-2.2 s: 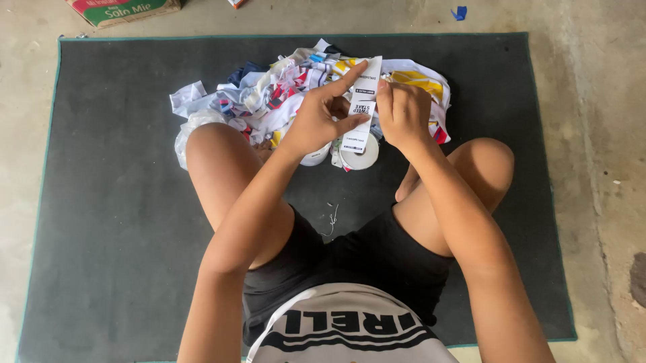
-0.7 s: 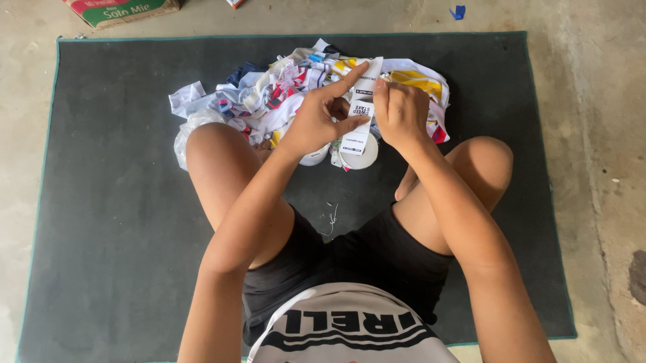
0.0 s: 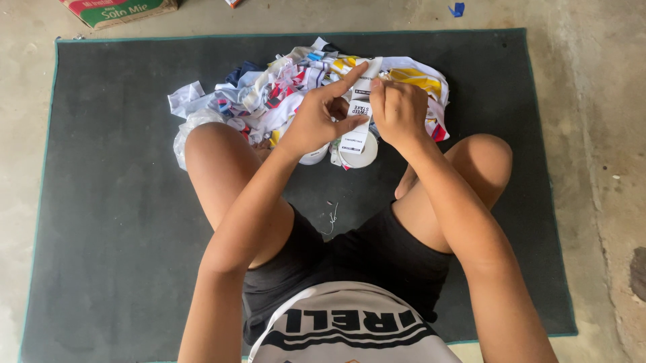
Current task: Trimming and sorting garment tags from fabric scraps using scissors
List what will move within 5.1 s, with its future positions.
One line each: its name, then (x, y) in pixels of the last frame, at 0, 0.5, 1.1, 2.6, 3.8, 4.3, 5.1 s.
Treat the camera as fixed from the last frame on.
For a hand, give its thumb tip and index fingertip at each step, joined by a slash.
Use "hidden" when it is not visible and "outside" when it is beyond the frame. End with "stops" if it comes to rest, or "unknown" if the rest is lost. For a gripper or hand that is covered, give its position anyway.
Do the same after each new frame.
red and green thread snips: (367, 99) (396, 81) (441, 54) (434, 70) (406, 98) (396, 101) (394, 104)
white printed label strip: (364, 87) (363, 75) (407, 53) (405, 78) (369, 107) (375, 108) (380, 109)
cut white garment tag: hidden (355, 126) hidden (315, 133) hidden hidden hidden
left hand: (365, 121)/(366, 64) (365, 117)/(362, 58) (324, 95)/(315, 94) (364, 50)/(375, 41) (376, 114)/(375, 67) (379, 121)/(381, 80) (385, 127)/(392, 82)
right hand: (377, 80)/(381, 103) (419, 52)/(384, 98) (421, 39)/(424, 57) (409, 67)/(416, 76) (419, 69)/(401, 111) (410, 78)/(401, 111) (402, 82)/(399, 114)

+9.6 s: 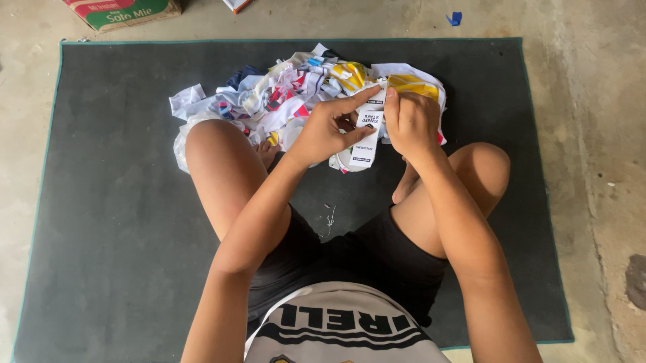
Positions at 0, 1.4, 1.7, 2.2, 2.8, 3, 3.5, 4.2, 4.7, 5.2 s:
red and green thread snips: (383, 112) (379, 110) (379, 110) (377, 110) (397, 101) (405, 90) (426, 73) (439, 75) (433, 76) (402, 83)
white printed label strip: (369, 117) (372, 103) (372, 103) (371, 103) (370, 93) (371, 93) (392, 66) (404, 67) (398, 71) (372, 84)
cut white garment tag: hidden (366, 140) (366, 140) (366, 140) (363, 137) (364, 138) (326, 143) (303, 145) hidden hidden
left hand: (371, 131)/(376, 89) (372, 133)/(378, 91) (372, 133)/(378, 91) (373, 134)/(378, 92) (368, 130)/(369, 85) (370, 131)/(370, 85) (342, 101)/(327, 66) (299, 137)/(291, 134) (315, 106)/(301, 101) (374, 80)/(377, 66)
right hand: (393, 86)/(393, 115) (389, 90)/(394, 118) (388, 91)/(394, 118) (387, 92)/(392, 119) (410, 79)/(398, 114) (405, 76)/(389, 92) (405, 61)/(410, 65) (413, 65)/(417, 66) (408, 68)/(412, 68) (379, 86)/(390, 90)

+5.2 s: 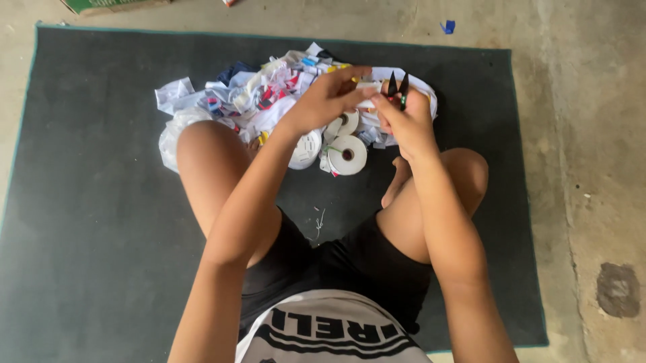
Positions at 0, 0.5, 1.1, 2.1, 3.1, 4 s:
red and green thread snips: (398, 94) (375, 126) (379, 111) (388, 117) (378, 118) (380, 119)
white printed label strip: (368, 93) (348, 95) (339, 96) (354, 112) (357, 132) (363, 126)
left hand: (371, 90)/(374, 75) (349, 95)/(348, 60) (350, 105)/(347, 66) (364, 128)/(368, 77) (372, 125)/(384, 108) (370, 136)/(376, 105)
right hand: (375, 95)/(386, 100) (353, 137)/(358, 132) (365, 117)/(366, 115) (402, 98)/(392, 121) (388, 99)/(385, 127) (391, 99)/(389, 128)

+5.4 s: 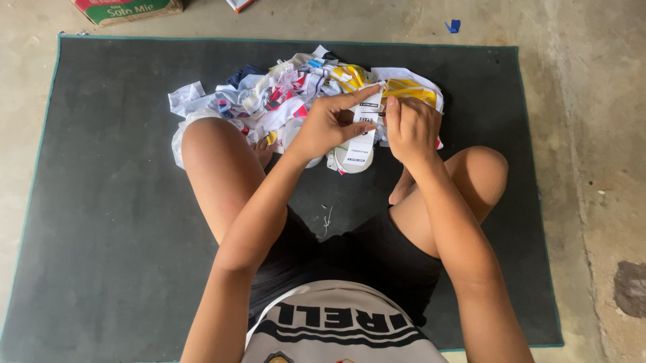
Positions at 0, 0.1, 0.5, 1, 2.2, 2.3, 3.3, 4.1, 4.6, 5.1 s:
red and green thread snips: (383, 114) (383, 114) (382, 114) (381, 113) (380, 113) (380, 113) (404, 95) (439, 90) (441, 97) (432, 92)
white printed label strip: (365, 119) (365, 119) (366, 119) (368, 107) (371, 103) (372, 103) (367, 96) (398, 92) (399, 98) (392, 96)
cut white garment tag: hidden hidden hidden hidden (362, 142) (362, 142) (359, 140) (300, 137) (301, 143) hidden
left hand: (370, 127)/(373, 90) (371, 127)/(373, 90) (371, 127)/(372, 90) (372, 128)/(373, 90) (374, 129)/(377, 90) (373, 128)/(375, 91) (370, 127)/(373, 85) (292, 128)/(298, 116) (294, 136)/(291, 129) (290, 134)/(283, 121)
right hand: (393, 94)/(392, 120) (392, 94)/(391, 119) (393, 95)/(391, 121) (391, 94)/(392, 120) (388, 95)/(393, 119) (388, 95)/(392, 117) (424, 77)/(385, 99) (469, 69)/(417, 83) (475, 77)/(415, 83) (462, 69)/(408, 79)

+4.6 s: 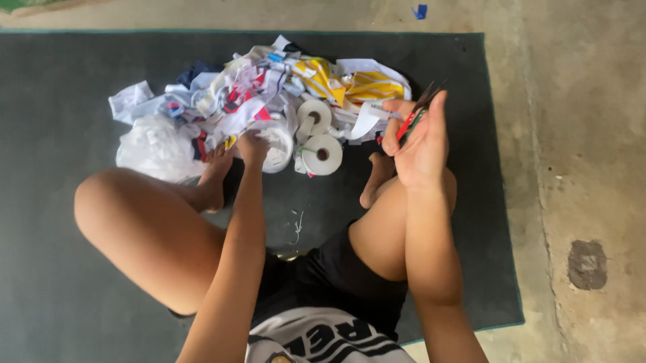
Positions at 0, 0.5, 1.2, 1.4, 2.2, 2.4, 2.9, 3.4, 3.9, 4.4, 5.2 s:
red and green thread snips: (416, 115) (406, 111) (376, 114) (361, 121) (348, 153) (351, 149) (338, 157) (356, 139) (349, 151) (356, 154) (364, 124)
white printed label strip: (370, 116) (364, 114) (345, 113) (330, 114) (314, 129) (311, 124) (284, 112) (317, 146) (312, 127) (320, 133) (332, 143)
left hand: (263, 138)/(259, 129) (258, 137)/(249, 123) (304, 87)/(313, 105) (311, 99)/(321, 85) (318, 129)/(307, 83) (315, 125)/(294, 74) (281, 92)/(232, 39) (301, 110)/(265, 83) (310, 114)/(303, 79) (323, 131)/(319, 96) (338, 150)/(336, 107)
right hand: (451, 96)/(388, 98) (437, 88)/(380, 94) (397, 89)/(348, 97) (369, 98)/(334, 104) (341, 161)/(320, 161) (343, 158)/(343, 172) (332, 167)/(320, 171) (349, 144)/(327, 148) (343, 158)/(323, 158) (357, 156)/(335, 155) (378, 109)/(369, 129)

